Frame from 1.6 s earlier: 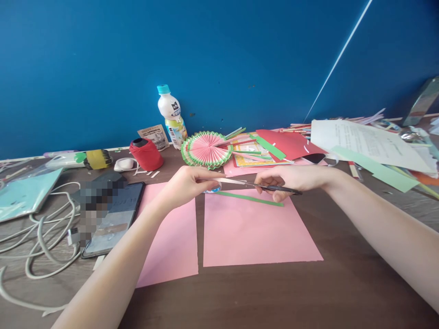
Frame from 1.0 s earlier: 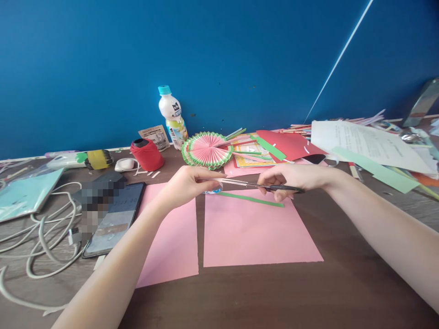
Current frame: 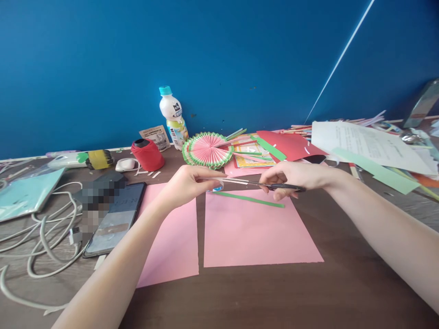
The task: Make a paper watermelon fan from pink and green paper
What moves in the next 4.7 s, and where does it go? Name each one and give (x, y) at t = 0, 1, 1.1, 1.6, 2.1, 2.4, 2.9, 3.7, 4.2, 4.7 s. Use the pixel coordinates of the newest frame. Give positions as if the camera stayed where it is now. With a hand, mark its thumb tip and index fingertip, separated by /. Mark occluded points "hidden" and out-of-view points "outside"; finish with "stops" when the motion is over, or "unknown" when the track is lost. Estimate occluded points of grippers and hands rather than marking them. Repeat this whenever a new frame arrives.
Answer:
black-handled scissors: (265, 186) (279, 187) (279, 187) (267, 165) (256, 175) (260, 174) (272, 180) (267, 184) (265, 188) (266, 188)
thin roll of double-sided tape: (214, 186) (210, 184) (211, 184) (217, 188) (216, 187) (216, 187) (210, 177) (215, 183) (212, 183) (210, 182)
left hand: (221, 183)/(226, 177) (219, 179)/(223, 174) (217, 178)/(222, 173) (223, 183)/(231, 178) (224, 187)/(234, 180) (223, 186)/(228, 184) (213, 176)/(217, 172) (222, 181)/(225, 178) (220, 182)/(224, 180) (218, 181)/(222, 180)
right hand: (272, 203)/(266, 194) (282, 202)/(282, 199) (287, 199)/(281, 198) (257, 175)/(257, 175) (251, 191)/(258, 191) (254, 188)/(261, 187) (273, 192)/(268, 193) (266, 203)/(265, 199) (266, 203)/(267, 203) (268, 204)/(271, 203)

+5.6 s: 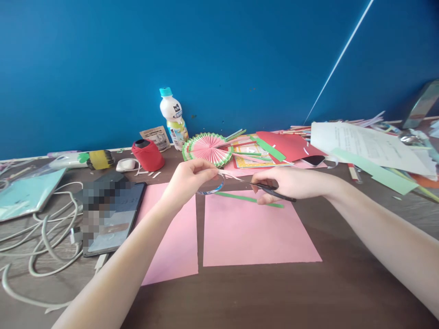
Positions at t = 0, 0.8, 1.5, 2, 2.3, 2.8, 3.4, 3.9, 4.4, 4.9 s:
black-handled scissors: (261, 186) (262, 185) (275, 169) stops
thin roll of double-sided tape: (211, 184) (211, 183) (212, 180) (229, 183) (235, 185) (242, 185) (243, 188) (242, 192) (242, 196) (242, 198)
left hand: (219, 170)/(217, 175) (218, 170)/(218, 174) (213, 168)/(216, 162) (238, 183)/(238, 169) (243, 187)/(238, 164) (248, 196)/(243, 168) (253, 195)/(250, 189) (251, 190)/(252, 197) (246, 185)/(246, 195) (243, 183)/(248, 191)
right hand: (256, 202)/(262, 196) (260, 204)/(260, 195) (277, 169)/(274, 160) (236, 178)/(228, 179) (237, 173)/(240, 176) (244, 166)/(245, 168) (241, 170)/(244, 172) (239, 174)/(243, 177) (240, 176)/(239, 178) (239, 178)/(238, 183)

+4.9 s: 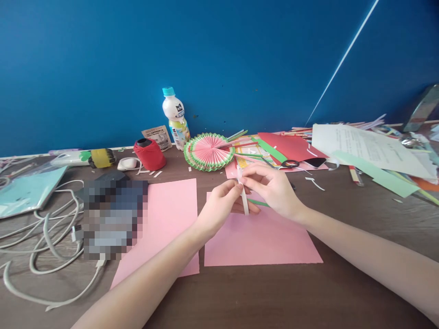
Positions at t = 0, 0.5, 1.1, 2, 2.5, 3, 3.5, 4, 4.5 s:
thin roll of double-sided tape: (244, 198) (241, 195) (236, 191) (233, 190) (230, 187) (224, 182) (220, 181) (223, 182) (226, 189)
left hand: (246, 183)/(250, 191) (241, 184)/(249, 188) (235, 180)/(239, 190) (232, 176)/(240, 183) (228, 173)/(235, 178) (221, 169)/(229, 174) (215, 166)/(223, 170) (228, 174)/(238, 179) (228, 184)/(236, 200)
right hand: (242, 178)/(241, 183) (242, 179)/(242, 184) (242, 188)/(240, 196) (239, 193)/(237, 201) (238, 194)/(237, 203) (237, 199)/(235, 208) (236, 202)/(234, 211) (244, 182)/(243, 182) (250, 173)/(252, 175)

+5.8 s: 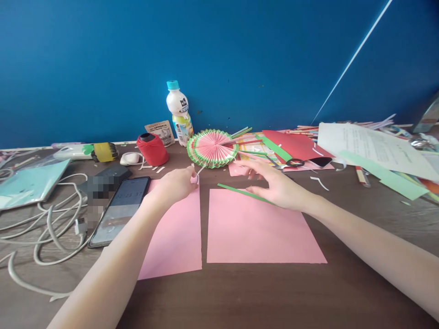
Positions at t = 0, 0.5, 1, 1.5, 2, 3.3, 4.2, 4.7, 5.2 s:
narrow green paper strip: (251, 195) (245, 191) (247, 190) (257, 199) (263, 206) (240, 192) stops
pink paper sheet: (260, 226) (259, 225) (259, 224) (264, 218) (256, 225) (250, 215) stops
short white tape piece: (237, 162) (242, 169) (247, 175) (251, 182) (257, 167) (231, 203) stops
left hand: (194, 185)/(194, 182) (220, 195)/(217, 187) (217, 192)/(216, 185) (218, 190)/(220, 188) (224, 215)/(236, 206) (214, 202)/(221, 204) (208, 207)/(221, 207) (207, 207)/(222, 208) (211, 212)/(229, 212)
right hand: (249, 188)/(235, 166) (247, 193)/(235, 167) (261, 197)/(245, 176) (269, 201)/(251, 186) (266, 176)/(265, 171) (238, 199)/(239, 201) (239, 200)/(236, 202) stops

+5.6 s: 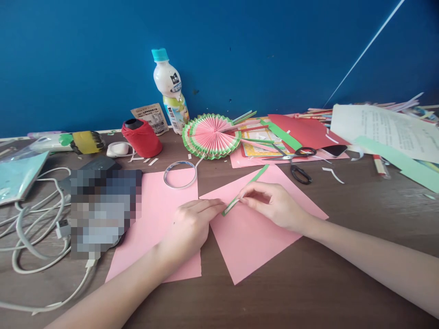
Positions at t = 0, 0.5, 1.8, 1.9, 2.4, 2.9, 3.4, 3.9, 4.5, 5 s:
left hand: (202, 213)/(226, 209) (208, 214)/(229, 210) (204, 214)/(228, 211) (205, 214)/(228, 211) (207, 214)/(229, 213) (213, 214)/(229, 214) (218, 215)/(232, 218) stops
right hand: (244, 199)/(242, 202) (244, 199)/(241, 202) (244, 198)/(242, 201) (244, 198)/(242, 201) (244, 198)/(242, 201) (243, 198)/(241, 201) (246, 191)/(247, 196) (246, 192)/(249, 198) (246, 193)/(248, 197) (246, 194)/(247, 194)

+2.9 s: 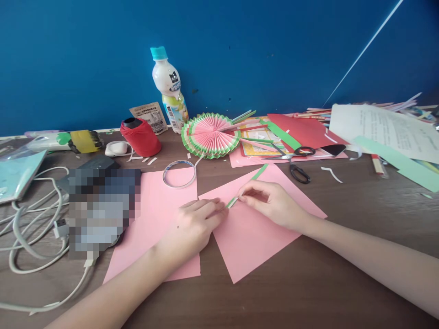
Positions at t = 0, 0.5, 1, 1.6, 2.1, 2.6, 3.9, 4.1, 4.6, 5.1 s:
thin roll of double-sided tape: (179, 174) (179, 174) (179, 174) (179, 174) (179, 174) (179, 174) (180, 174) (197, 174) (218, 187) (209, 189)
narrow green paper strip: (244, 189) (245, 191) (244, 191) (245, 190) (245, 190) (245, 191) (239, 201) stops
short white tape piece: (233, 202) (236, 201) (235, 201) (235, 201) (236, 201) (236, 201) (226, 209) stops
left hand: (212, 213)/(228, 213) (217, 214)/(231, 217) (216, 214)/(230, 217) (216, 214)/(230, 216) (216, 215)/(230, 218) (218, 216)/(231, 217) (186, 188)/(188, 186) (194, 189)/(200, 190) (211, 203)/(219, 208) (210, 203)/(216, 203)
right hand: (242, 197)/(240, 200) (245, 191)/(246, 195) (245, 192)/(248, 197) (245, 193)/(247, 196) (245, 193)/(246, 194) (248, 188)/(246, 190) (247, 194)/(242, 200) (252, 185)/(244, 186) (249, 189)/(241, 172) (251, 188)/(252, 194)

